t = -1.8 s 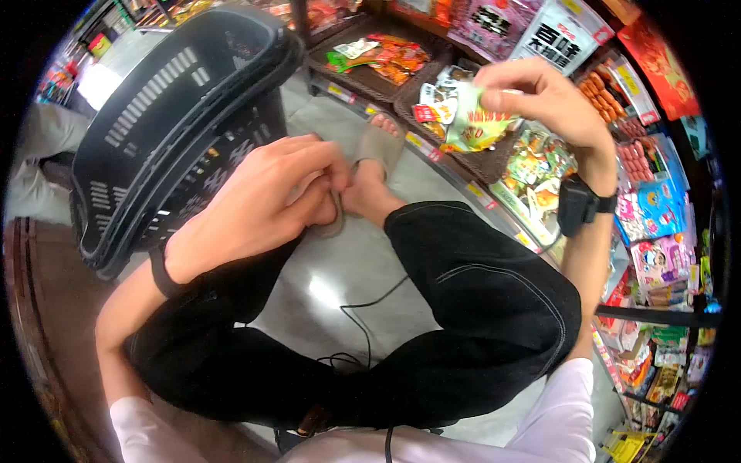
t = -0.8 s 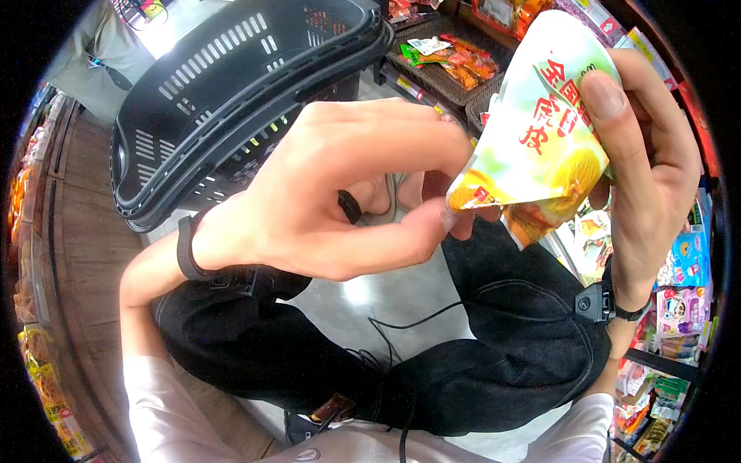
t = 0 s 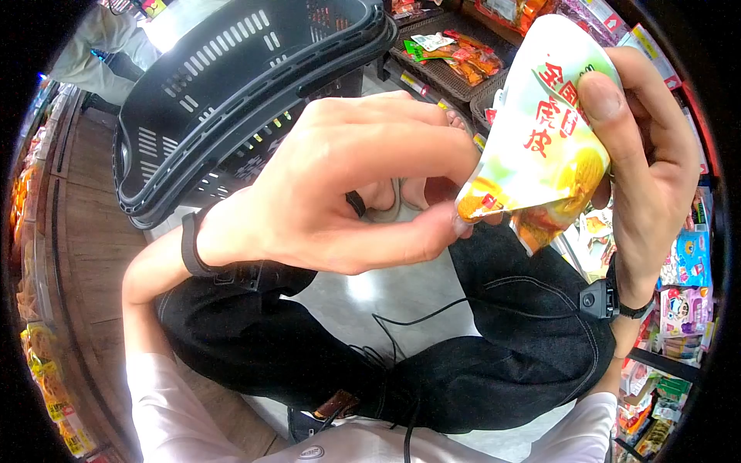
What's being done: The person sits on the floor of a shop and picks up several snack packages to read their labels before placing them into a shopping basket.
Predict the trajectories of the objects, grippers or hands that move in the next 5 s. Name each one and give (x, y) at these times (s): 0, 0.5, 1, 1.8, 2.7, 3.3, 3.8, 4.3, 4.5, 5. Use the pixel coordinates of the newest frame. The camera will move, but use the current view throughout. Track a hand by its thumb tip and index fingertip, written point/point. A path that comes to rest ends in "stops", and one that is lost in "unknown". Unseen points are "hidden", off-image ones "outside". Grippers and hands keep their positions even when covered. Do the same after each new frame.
green and yellow snack pouch: (545, 133) (528, 142) (528, 138) (545, 131) (541, 131) (535, 137) stops
left hand: (424, 207)/(440, 183) (429, 208)/(445, 186) (427, 205)/(444, 187) (440, 204)/(448, 192) (433, 199)/(450, 189) (436, 198)/(448, 184) (430, 204)/(443, 181) (433, 203)/(443, 185) (435, 201)/(456, 186) (436, 202)/(451, 183)
right hand: (590, 87)/(579, 63) (556, 88)/(540, 74) (566, 86)/(553, 66) (582, 84)/(573, 61) (574, 84)/(564, 66) (576, 92)/(570, 68) (568, 96)/(562, 71) (559, 99)/(553, 71) (572, 91)/(564, 66) (568, 95)/(565, 74)

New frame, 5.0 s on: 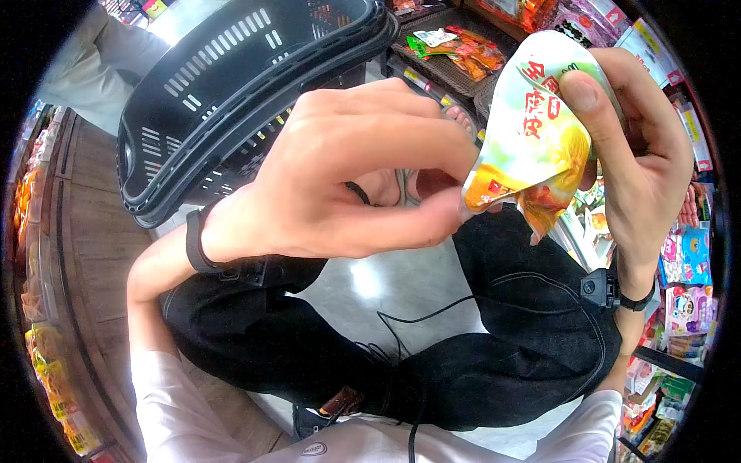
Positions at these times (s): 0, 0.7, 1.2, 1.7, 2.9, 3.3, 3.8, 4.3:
green and yellow snack pouch: (537, 132) (513, 156) (498, 172) (490, 157) (489, 146) (491, 156) (482, 147) (477, 142)
left hand: (439, 196)/(455, 176) (494, 185)/(468, 152) (479, 160)/(463, 163) (463, 130)/(464, 130) (434, 94)/(455, 86) (424, 106)/(467, 84) (426, 100)/(464, 76) (438, 97)/(454, 88)
right hand: (572, 86)/(568, 66) (537, 120)/(534, 100) (525, 148)/(508, 114) (534, 128)/(508, 87) (562, 148)/(508, 135) (549, 132)/(545, 174) (540, 126)/(536, 168) (533, 148)/(514, 159)

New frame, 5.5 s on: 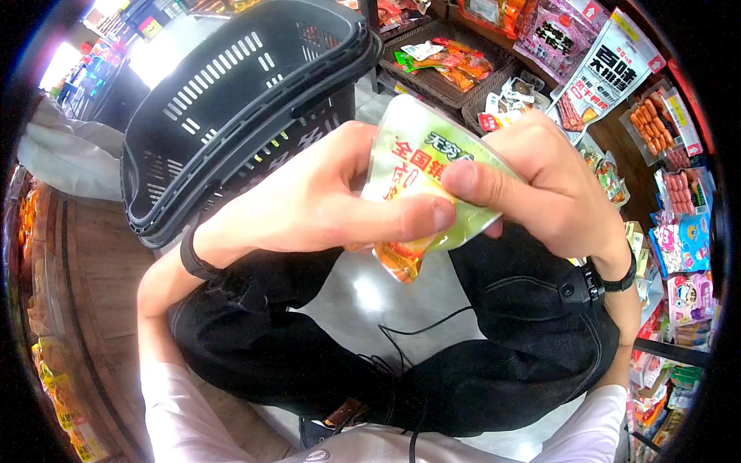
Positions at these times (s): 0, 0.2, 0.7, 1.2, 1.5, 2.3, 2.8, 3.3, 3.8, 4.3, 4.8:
green and yellow snack pouch: (426, 185) (423, 173) (430, 164) (269, 29) hidden hidden hidden hidden hidden hidden hidden
pale yellow snack packet with red label: hidden hidden hidden hidden hidden hidden hidden hidden (630, 216) outside (403, 87)
left hand: (464, 219)/(445, 206) (453, 199)/(439, 190) (446, 199)/(431, 185) (285, 32)/(261, 21) (336, 71)/(342, 67) (417, 184)/(422, 185) (432, 210)/(440, 207) (404, 206)/(408, 200) (405, 207)/(413, 201) (426, 162)/(422, 121) (418, 156)/(444, 126)
right hand: (450, 174)/(481, 217) (453, 153)/(484, 203) (459, 148)/(484, 205) (478, 201)/(475, 218) (486, 238)/(486, 232) (627, 197)/(628, 210) (638, 236)/(640, 244) (638, 248)/(638, 252) (658, 227)/(656, 222) unknown

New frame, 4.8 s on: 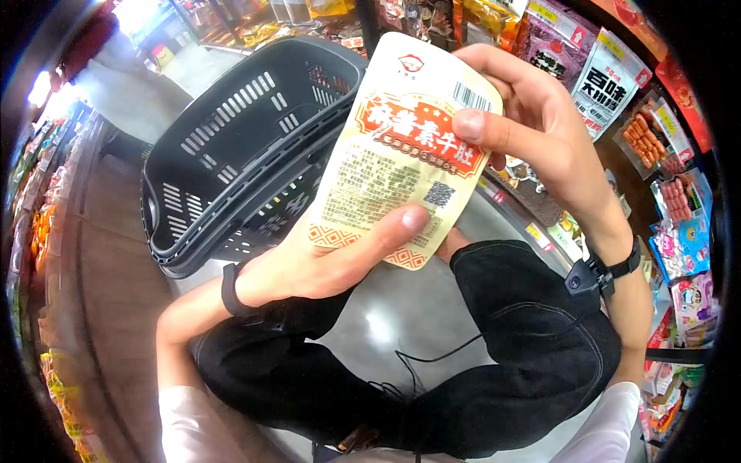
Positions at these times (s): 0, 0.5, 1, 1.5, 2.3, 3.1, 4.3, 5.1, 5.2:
pale yellow snack packet with red label: (405, 153) (457, 181) (471, 191) (452, 201) (444, 223) (472, 178) (472, 187) (504, 150) (519, 132)
left hand: (418, 211)/(441, 181) (459, 249)/(473, 230) (461, 263)/(475, 243) (443, 247)/(451, 234) (438, 265)/(451, 234) (404, 266)/(437, 261) (411, 276)/(433, 271) (416, 267)/(431, 263) (417, 265)/(434, 265)
right hand: (463, 127)/(432, 77) (486, 143)/(471, 161) (491, 174)/(476, 170) (465, 172)/(466, 167) (494, 240)/(476, 150) (580, 162)/(556, 106) (571, 175)/(549, 109) (600, 159)/(558, 98) (635, 154)/(580, 88)

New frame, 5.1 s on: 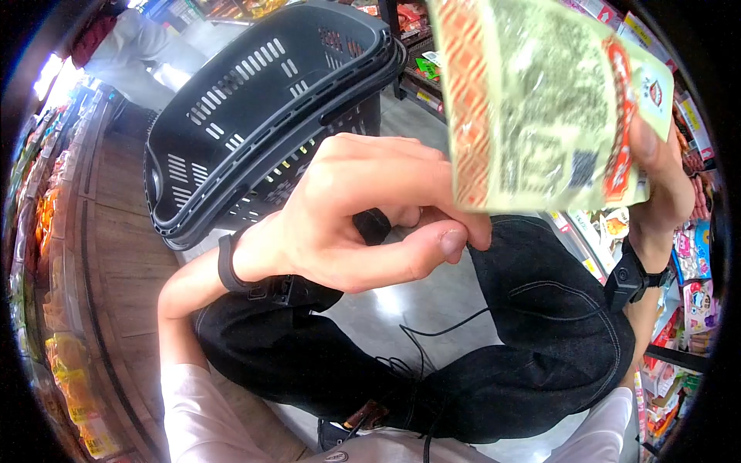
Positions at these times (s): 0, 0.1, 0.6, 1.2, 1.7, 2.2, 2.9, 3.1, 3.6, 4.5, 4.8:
pale yellow snack packet with red label: (550, 106) (569, 88) (530, 42) outside (260, 94) (260, 94) hidden hidden hidden hidden hidden
white and blue crab stick packet: hidden hidden hidden hidden hidden hidden hidden hidden hidden (662, 296) (661, 250)
left hand: (448, 234)/(465, 230) (450, 231)/(469, 233) (456, 219)/(442, 228) (470, 284)/(465, 276) (459, 301)/(457, 294) (447, 293)/(452, 286) (459, 313)/(465, 309) (462, 298)/(465, 298) (464, 297)/(477, 295) (461, 283)/(480, 287) (446, 282)/(474, 286)
right hand: (645, 133)/(596, 67) (677, 135)/(620, 58) (563, 48)/(535, 49) (362, 34)/(352, 47) (488, 36)/(469, 47) (643, 126)/(630, 124) (643, 231)/(638, 230) (641, 226)/(631, 219) (665, 286)/(660, 290) (667, 289)/(668, 277) (672, 251)/(667, 242)

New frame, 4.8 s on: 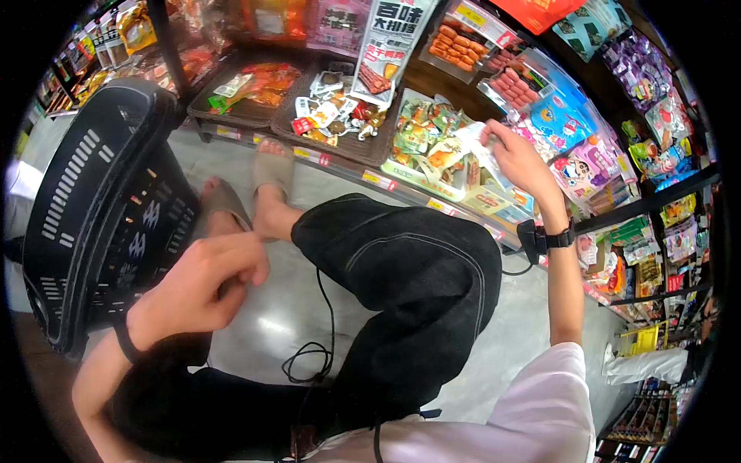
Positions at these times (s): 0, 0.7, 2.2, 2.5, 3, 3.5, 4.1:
white and blue crab stick packet: (483, 150) (182, 65) (175, 159) (176, 98) (210, 66) (197, 81) (196, 91)
left hand: (234, 288)/(254, 279) (198, 271)/(214, 271) (189, 230)/(217, 182) (189, 246)/(226, 154) (212, 226)/(235, 229) (191, 248)/(210, 220) (184, 261)/(201, 248)
right hand: (496, 145)/(487, 140) (175, 68)/(171, 72) (179, 103)/(176, 86) (192, 32)/(203, 4) (150, 113)/(169, 126) (108, 134)/(148, 141) (112, 153)/(151, 147)

